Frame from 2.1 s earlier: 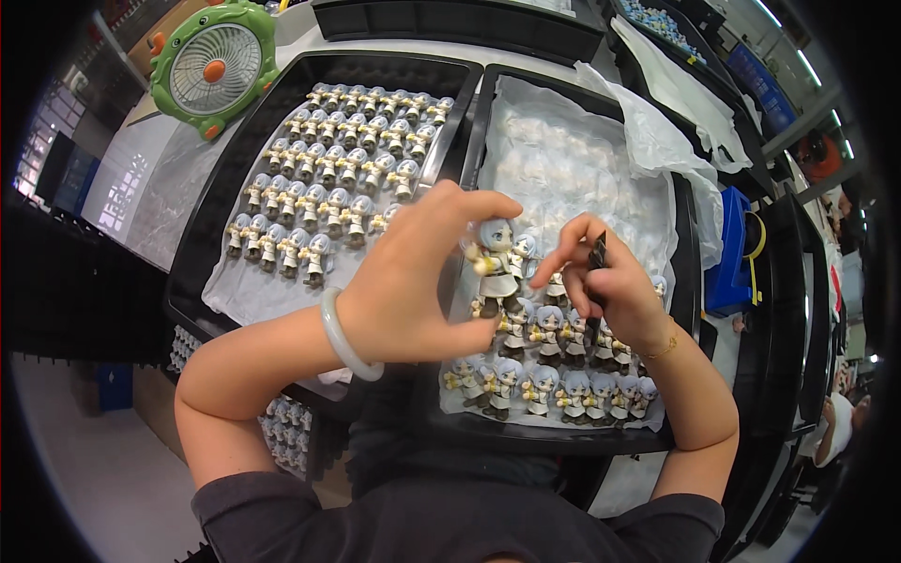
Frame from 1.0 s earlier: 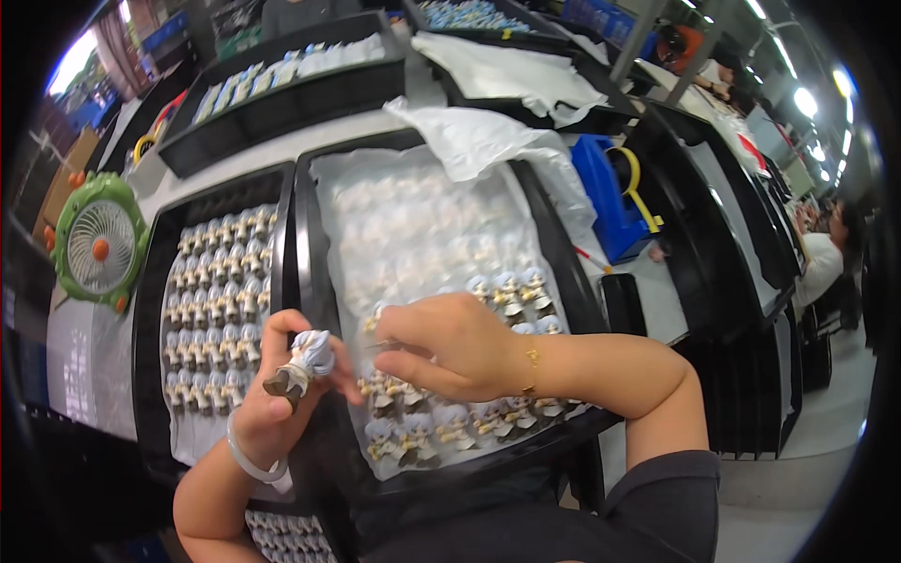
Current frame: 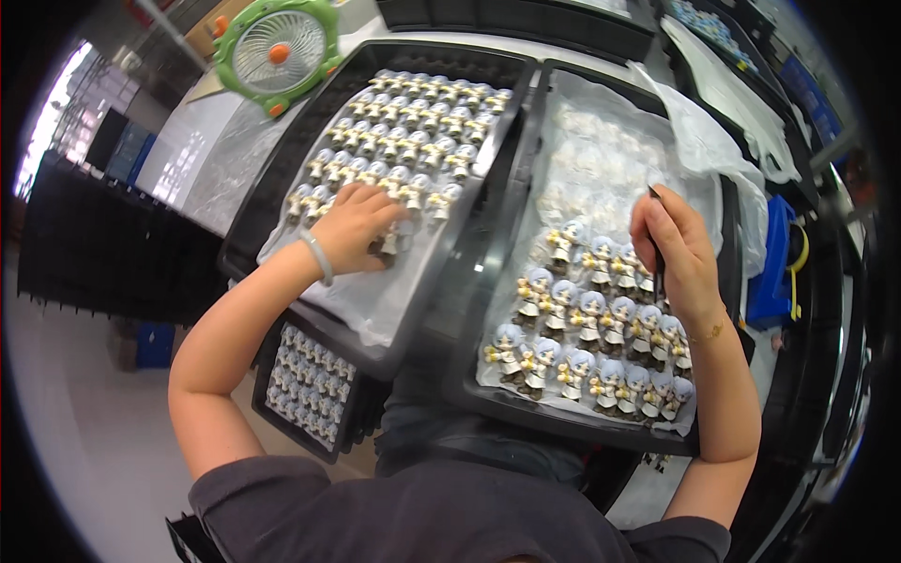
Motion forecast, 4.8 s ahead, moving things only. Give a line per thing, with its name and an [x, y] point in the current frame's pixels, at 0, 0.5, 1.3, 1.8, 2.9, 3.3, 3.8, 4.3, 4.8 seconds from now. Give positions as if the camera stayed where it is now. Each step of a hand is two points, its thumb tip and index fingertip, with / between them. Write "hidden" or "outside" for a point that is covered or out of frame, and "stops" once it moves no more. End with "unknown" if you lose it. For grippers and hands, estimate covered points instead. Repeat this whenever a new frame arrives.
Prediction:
black tweezers: [657, 242] [621, 194] [639, 228] [649, 249] [646, 250] [650, 252] [652, 229] [653, 206] [653, 185]
blue-haired figurine: [563, 245] [554, 230] [532, 197] [534, 207] [548, 259] [410, 194] [397, 241] hidden hidden
left hand: [379, 258]/[407, 216] [535, 201]/[552, 181] [517, 182]/[535, 155] [527, 285]/[547, 140] [535, 293]/[562, 204] [403, 237]/[417, 172] [384, 277]/[409, 218] [418, 219]/[450, 168] [605, 256]/[621, 246]
right hand: [650, 203]/[639, 234] [621, 205]/[603, 217] [631, 209]/[609, 232] [641, 208]/[625, 242] [644, 210]/[627, 243] [657, 209]/[636, 241] [603, 230]/[596, 245] [583, 236]/[579, 245] [641, 181]/[644, 197]

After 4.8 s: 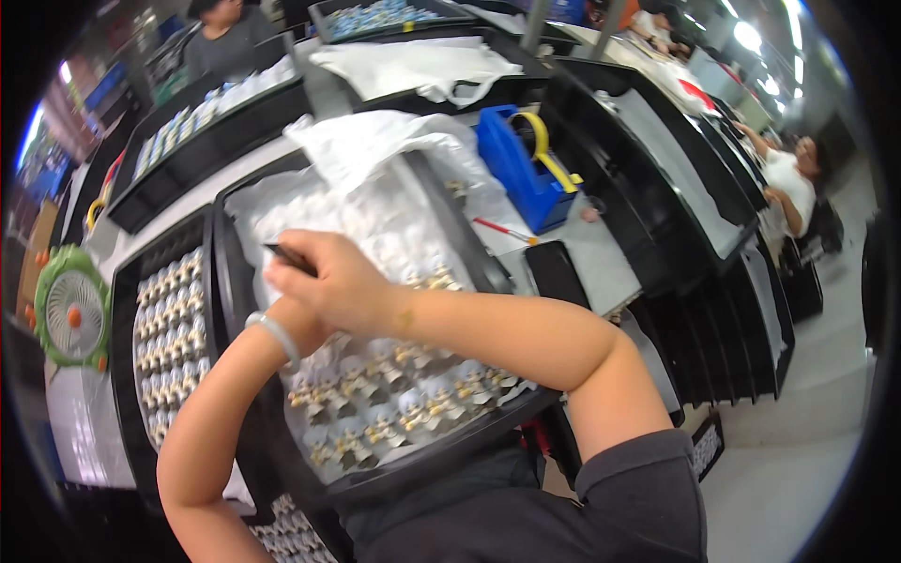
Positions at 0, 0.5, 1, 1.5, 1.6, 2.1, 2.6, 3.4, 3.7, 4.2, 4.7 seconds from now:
black tweezers: [291, 259] [291, 265] [315, 262] [326, 299] [328, 298] [325, 303] [331, 299] [323, 286] [326, 281] [313, 298] [298, 264]
blue-haired figurine: hidden [224, 349] [217, 381] [237, 396] [244, 396] [251, 400] [91, 413] [158, 470] stops
blue-haired figurine: [345, 321] [345, 321] [345, 321] [345, 321] [345, 321] [345, 321] [345, 321] [345, 321] [345, 321] [258, 311] [259, 375]
left hand: [348, 315]/[357, 294] [204, 346]/[217, 313] [269, 423]/[203, 330] [272, 415]/[228, 351] [273, 418]/[238, 351] [282, 424]/[243, 359] [116, 424]/[92, 377] [157, 477]/[147, 436] [294, 334]/[298, 309] [255, 301]/[265, 279] [274, 426]/[257, 327]
right hand: [274, 271]/[295, 273] [266, 279]/[293, 287] [293, 285]/[309, 291] [294, 290]/[311, 300] [296, 287]/[313, 298] [294, 288]/[309, 298] [300, 281]/[314, 293] [284, 258]/[296, 273] [277, 263]/[288, 277] [255, 283]/[273, 300] [274, 282]/[287, 295]

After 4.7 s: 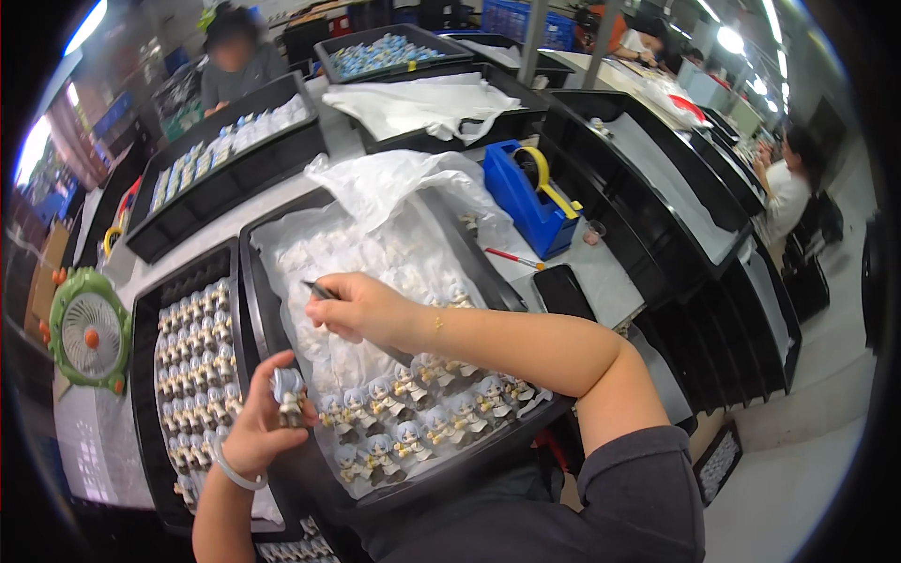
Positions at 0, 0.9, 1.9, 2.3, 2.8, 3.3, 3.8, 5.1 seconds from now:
black tweezers: [325, 293] [299, 268] [306, 273] [359, 304] [355, 318] [358, 317] hidden [307, 283]
blue-haired figurine: [290, 396] [295, 399] [289, 392] [246, 415] [265, 419] [265, 426] [188, 485] hidden
left hand: [304, 443]/[285, 353] [288, 426]/[280, 347] [284, 421]/[255, 341] [300, 441]/[234, 360] [313, 432]/[275, 371] [318, 437]/[275, 374] [198, 505]/[174, 460] [395, 320]/[396, 298]
right hand: [305, 309]/[316, 321] [292, 284]/[300, 284] [295, 295]/[297, 284] [316, 301]/[329, 306] [321, 313]/[334, 321] [324, 302]/[337, 313] [314, 325]/[328, 331] [304, 292]/[316, 284]

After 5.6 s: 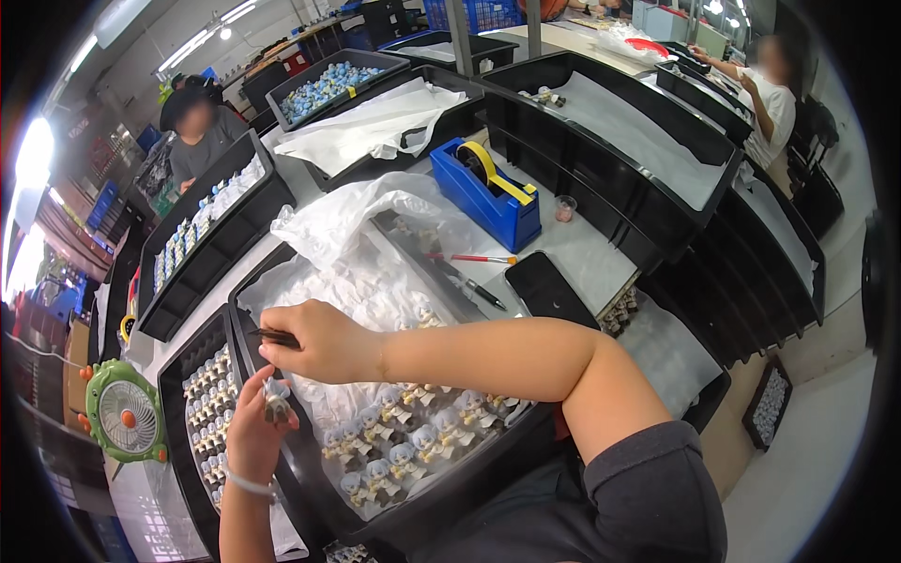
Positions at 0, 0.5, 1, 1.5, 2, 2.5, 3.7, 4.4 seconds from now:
black tweezers: [277, 338] [294, 351] [304, 350] [310, 336] [313, 351] [279, 359] [265, 361] [302, 342]
blue-haired figurine: [277, 401] [267, 432] [269, 446] [296, 451] [241, 533] [239, 531] hidden [249, 536]
blue-haired figurine: [335, 452] [335, 452] [335, 452] [335, 452] [335, 452] [335, 452] [284, 438] [273, 457]
left hand: [268, 400]/[271, 370] [296, 469]/[251, 405] [306, 469]/[253, 408] [324, 466]/[280, 428] [257, 546]/[235, 512] [250, 531]/[229, 508] [277, 446]/[272, 419] [310, 482]/[260, 421]
right hand: [268, 354]/[282, 344] [285, 368]/[297, 357] [295, 364]/[311, 360] [301, 355]/[312, 354] [287, 348]/[297, 350] [274, 374]/[283, 364] [266, 376]/[274, 368] [291, 360]/[310, 358]

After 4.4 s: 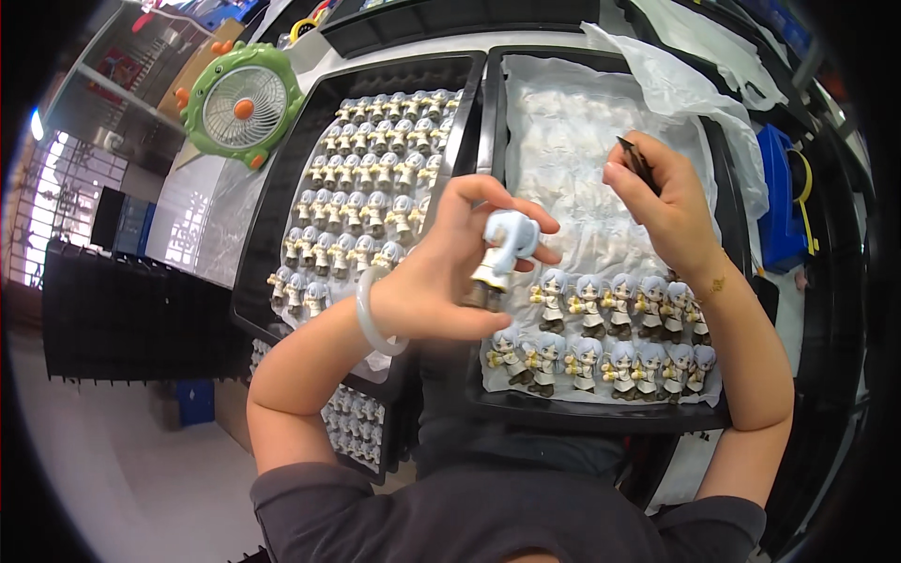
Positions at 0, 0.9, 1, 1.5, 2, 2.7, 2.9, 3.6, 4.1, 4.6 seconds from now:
black tweezers: [639, 167] [654, 196] [649, 197] [591, 190] [572, 183] [580, 180] [578, 166] [588, 148] [596, 155] [592, 171]
blue-haired figurine: [500, 258] [360, 175] [316, 235] [326, 302] [313, 285] [325, 298] hidden hidden hidden hidden
blue-haired figurine: [586, 303] [586, 303] [586, 303] hidden hidden hidden hidden hidden [547, 262] [520, 252]
left hand: [513, 320]/[516, 200] [384, 241]/[390, 152] [329, 275]/[340, 210] [323, 326]/[326, 283] [296, 314]/[301, 269] [316, 307]/[319, 280] [389, 298]/[401, 270] [566, 296]/[570, 265] [519, 255]/[539, 225] [503, 295]/[512, 209]
right hand: [609, 171]/[624, 188] [627, 164]/[628, 176] [618, 166]/[620, 176] [579, 201]/[582, 193] [568, 205]/[569, 195] [573, 198]/[574, 187] [576, 184]/[580, 176] [581, 162]/[580, 159] [583, 167]/[595, 169] [580, 183]/[587, 180]

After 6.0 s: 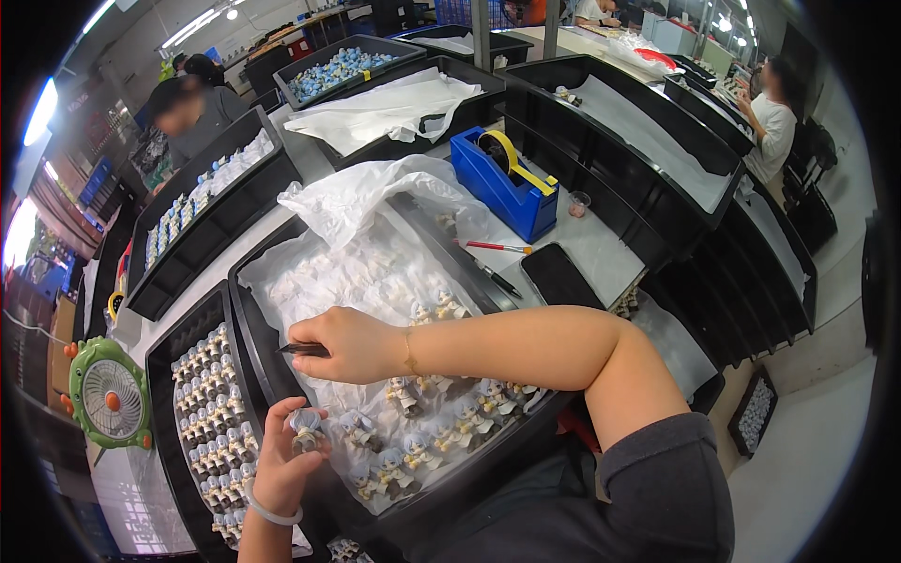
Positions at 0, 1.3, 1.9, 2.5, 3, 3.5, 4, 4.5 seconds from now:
black tweezers: [306, 349] [305, 350] [307, 351] [308, 351] [307, 353] [323, 333] [327, 330] [329, 327]
blue-haired figurine: [307, 429] hidden [307, 431] [309, 431] [308, 431] [278, 420] [313, 432] [325, 440]
right hand: [299, 366]/[318, 354] [301, 366]/[316, 355] [303, 368]/[317, 357] [304, 366]/[318, 354] [307, 370]/[314, 358] [311, 355]/[324, 347] [314, 352]/[335, 346] [318, 347]/[333, 344]

